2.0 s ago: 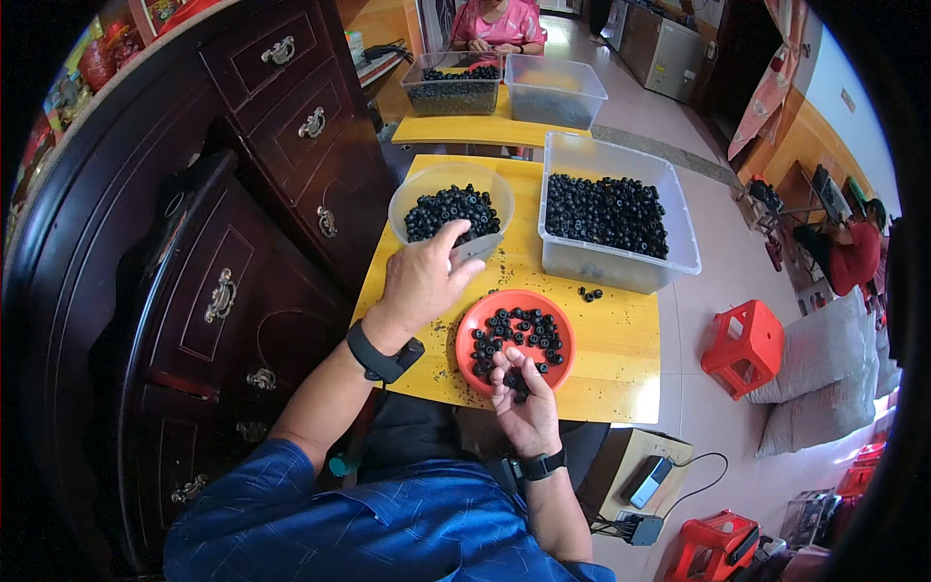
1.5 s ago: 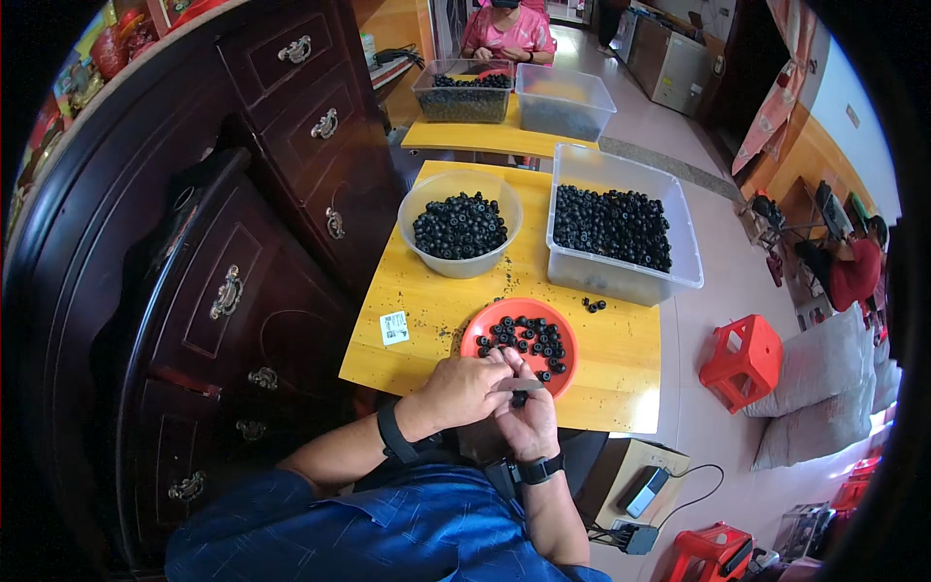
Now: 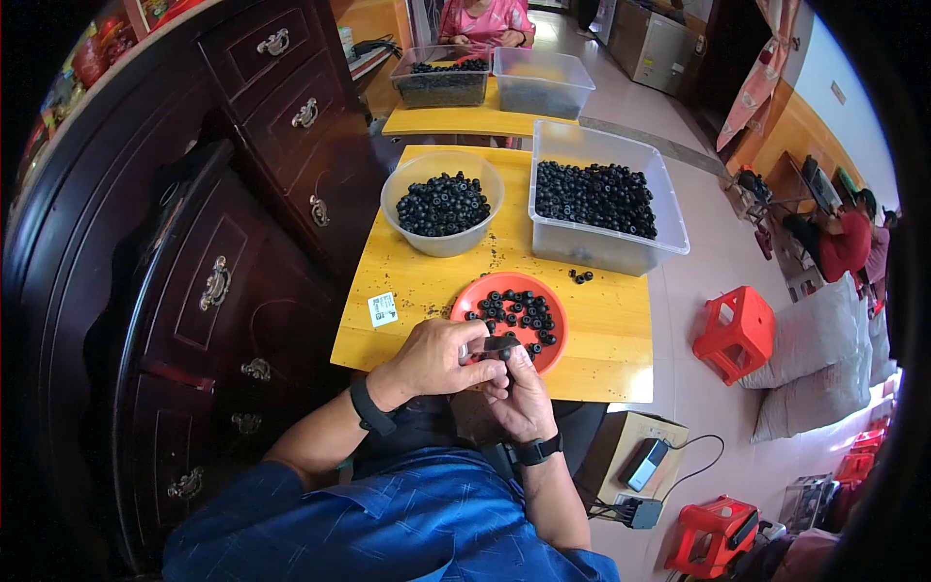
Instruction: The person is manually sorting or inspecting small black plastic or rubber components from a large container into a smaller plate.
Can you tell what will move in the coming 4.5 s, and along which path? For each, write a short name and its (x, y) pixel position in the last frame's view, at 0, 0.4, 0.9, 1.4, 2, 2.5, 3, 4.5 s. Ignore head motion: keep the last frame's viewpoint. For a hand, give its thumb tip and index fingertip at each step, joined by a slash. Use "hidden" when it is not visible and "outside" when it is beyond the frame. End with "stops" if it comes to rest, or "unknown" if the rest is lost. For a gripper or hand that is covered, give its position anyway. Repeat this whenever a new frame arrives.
left hand: (501, 370)/(473, 354) (500, 372)/(474, 352) (500, 367)/(474, 355) (497, 348)/(488, 350) (492, 355)/(496, 350) (500, 367)/(474, 351) (503, 362)/(475, 351) (485, 350)/(492, 329)

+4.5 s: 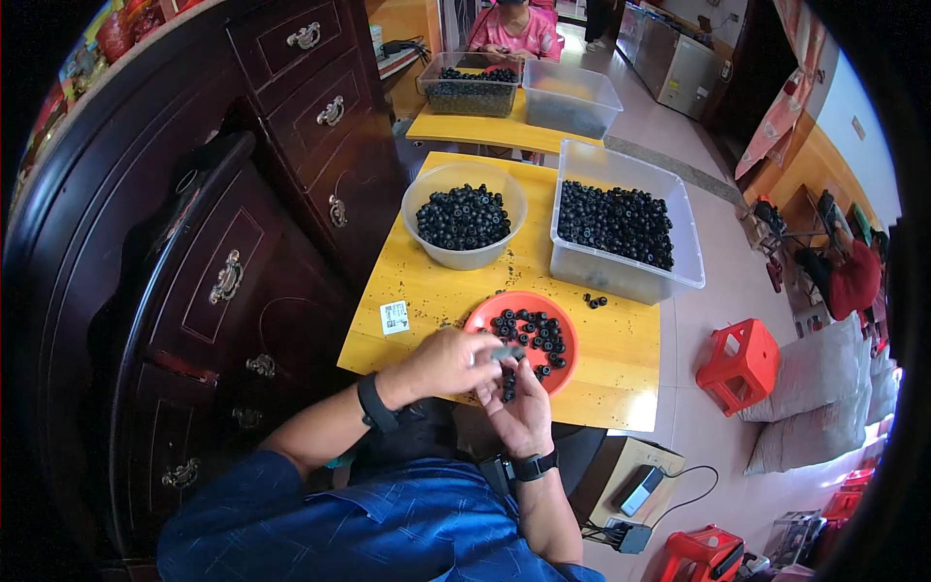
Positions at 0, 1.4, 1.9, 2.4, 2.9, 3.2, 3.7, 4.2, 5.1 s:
left hand: (494, 368)/(503, 347) (511, 375)/(519, 354) (506, 368)/(508, 360) (507, 374)/(491, 362) (509, 381)/(491, 366) (511, 380)/(490, 365) (506, 373)/(479, 367) (507, 369)/(481, 365) (507, 355)/(499, 362)

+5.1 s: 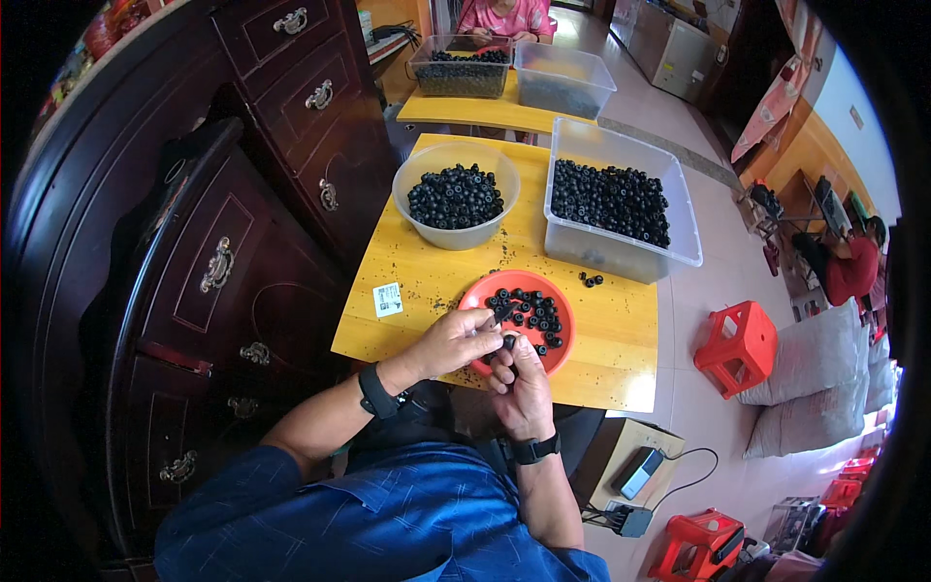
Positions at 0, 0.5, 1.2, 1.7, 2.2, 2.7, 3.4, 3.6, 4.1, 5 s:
small trimming knife: (492, 320) (490, 319) (484, 322) (493, 316) (487, 206) (507, 348) (496, 342) (490, 351) (466, 362) (465, 355)
handful of small black rubber rings: (514, 372) (512, 373) (509, 372) (509, 371) (510, 366) (504, 360) (493, 377) (488, 383) (484, 388) hidden
left hand: (503, 335)/(495, 342) (504, 338)/(495, 347) (498, 334)/(490, 347) (503, 336)/(492, 347) (489, 228)/(467, 233) (495, 367)/(493, 350) (490, 355)/(498, 336) (484, 360)/(493, 341) (466, 365)/(470, 351) (468, 374)/(453, 355)
right hand: (525, 337)/(506, 337) (523, 338)/(508, 343) (520, 337)/(505, 339) (518, 337)/(505, 337) (525, 337)/(511, 333) (529, 332)/(506, 322) (510, 346)/(495, 336) (503, 355)/(489, 345) (498, 360)/(493, 352) (487, 366)/(484, 356)

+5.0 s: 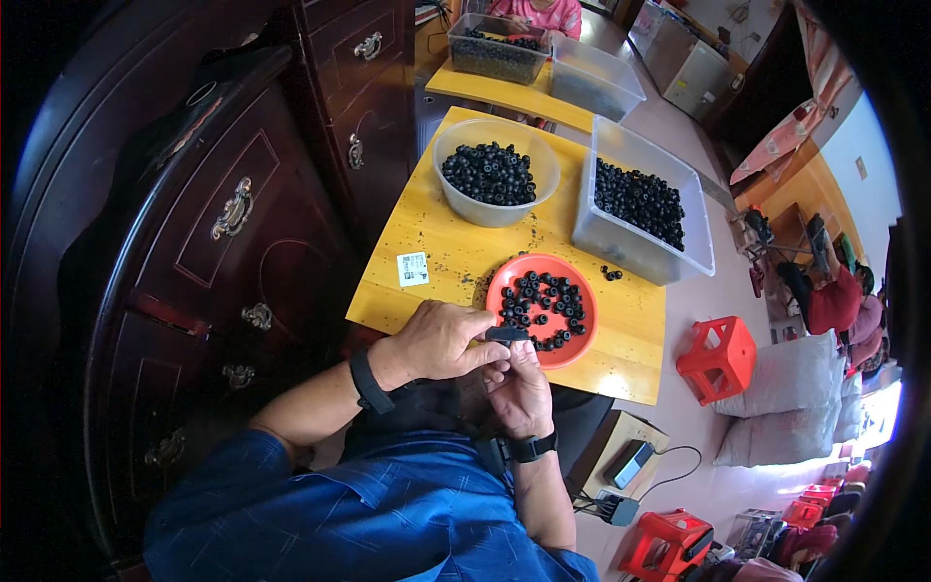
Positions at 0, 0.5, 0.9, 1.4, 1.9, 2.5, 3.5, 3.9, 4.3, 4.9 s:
small trimming knife: (502, 333) (506, 328) (500, 321) (493, 221) (514, 353) (520, 338) (487, 324) (506, 319) (500, 318) (524, 344)
left hand: (505, 353)/(487, 333) (505, 349)/(508, 331) (502, 350)/(506, 343) (499, 236)/(497, 211) (506, 366)/(502, 351) (516, 356)/(504, 339) (508, 343)/(506, 346) (513, 346)/(507, 348) (508, 344)/(500, 348) (528, 367)/(509, 343)
right hand: (519, 346)/(515, 336) (523, 347)/(514, 331) (517, 346)/(503, 331) (533, 334)/(513, 328) (535, 336)/(510, 321) (530, 344)/(513, 334) stops

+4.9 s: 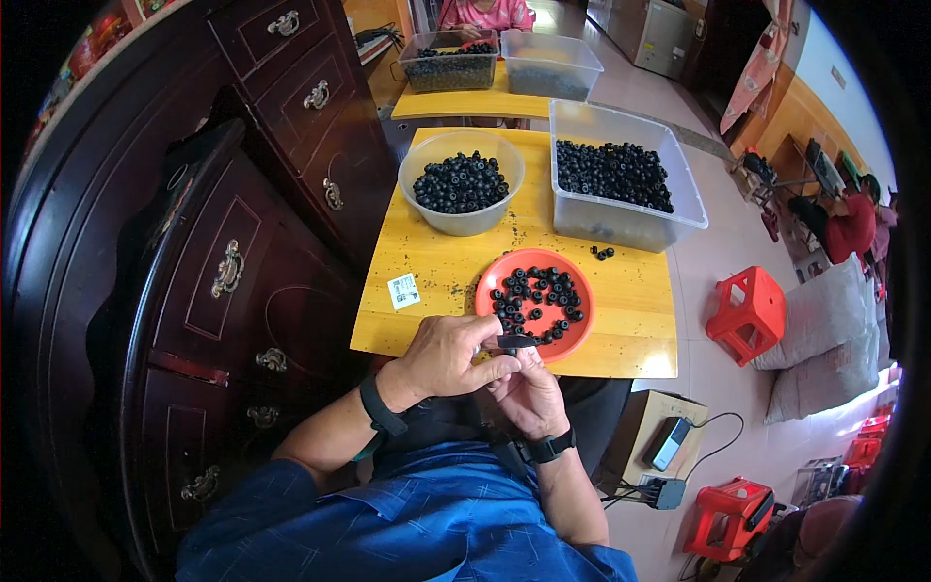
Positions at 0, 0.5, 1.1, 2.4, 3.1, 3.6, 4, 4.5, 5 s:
small trimming knife: (511, 342) (513, 341) (511, 333) (495, 318) (464, 191) (484, 287) stops
left hand: (518, 364)/(497, 344) (518, 361)/(491, 343) (517, 361)/(500, 335) (501, 341)/(503, 349) (469, 208)/(450, 222) (491, 300)/(468, 309) stops
right hand: (522, 346)/(509, 337) (524, 347)/(514, 339) (531, 342)/(518, 338) (527, 346)/(517, 347) (512, 345)/(525, 318) (501, 335)/(513, 305) (495, 346)/(505, 317) (496, 339)/(513, 326) (496, 335)/(515, 328)

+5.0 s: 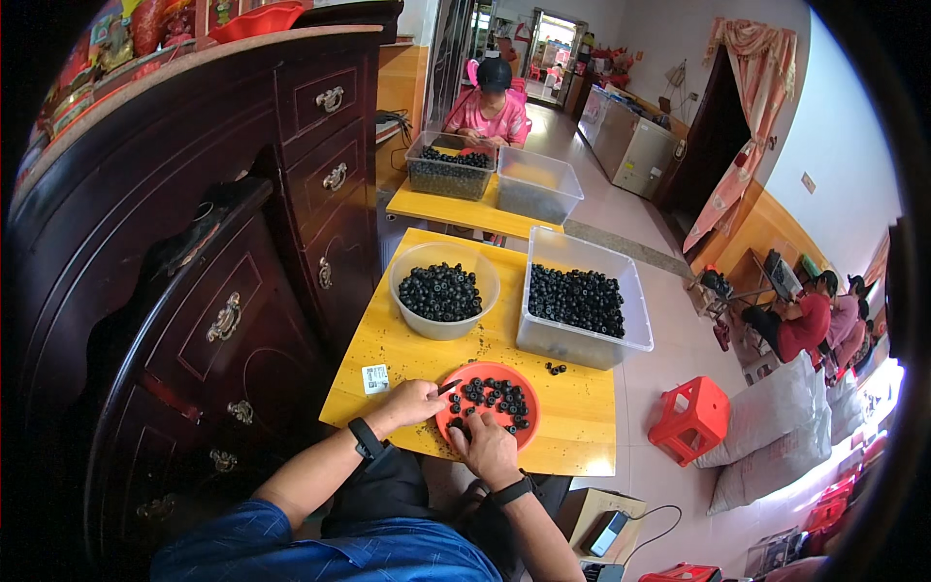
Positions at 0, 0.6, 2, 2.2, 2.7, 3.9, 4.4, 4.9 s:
small trimming knife: (447, 387) (447, 388) (446, 388) (445, 387) (442, 384) (464, 443) (453, 430) (470, 432)
handful of small black rubber rings: hidden hidden (517, 420) (523, 429) (499, 440) (477, 473) (483, 479) (486, 478)
left hand: (447, 402)/(432, 405) (447, 402)/(431, 406) (439, 403)/(426, 405) (440, 402)/(425, 405) (445, 405)/(441, 397) (467, 459)/(473, 443) (468, 449)/(478, 443) (465, 447)/(459, 436)
right hand: (453, 429)/(470, 425) (449, 440)/(464, 435) (533, 385)/(517, 399) (547, 401)/(530, 401) (518, 418)/(496, 406) (479, 447)/(466, 442) (484, 448)/(479, 451) (493, 448)/(484, 443)

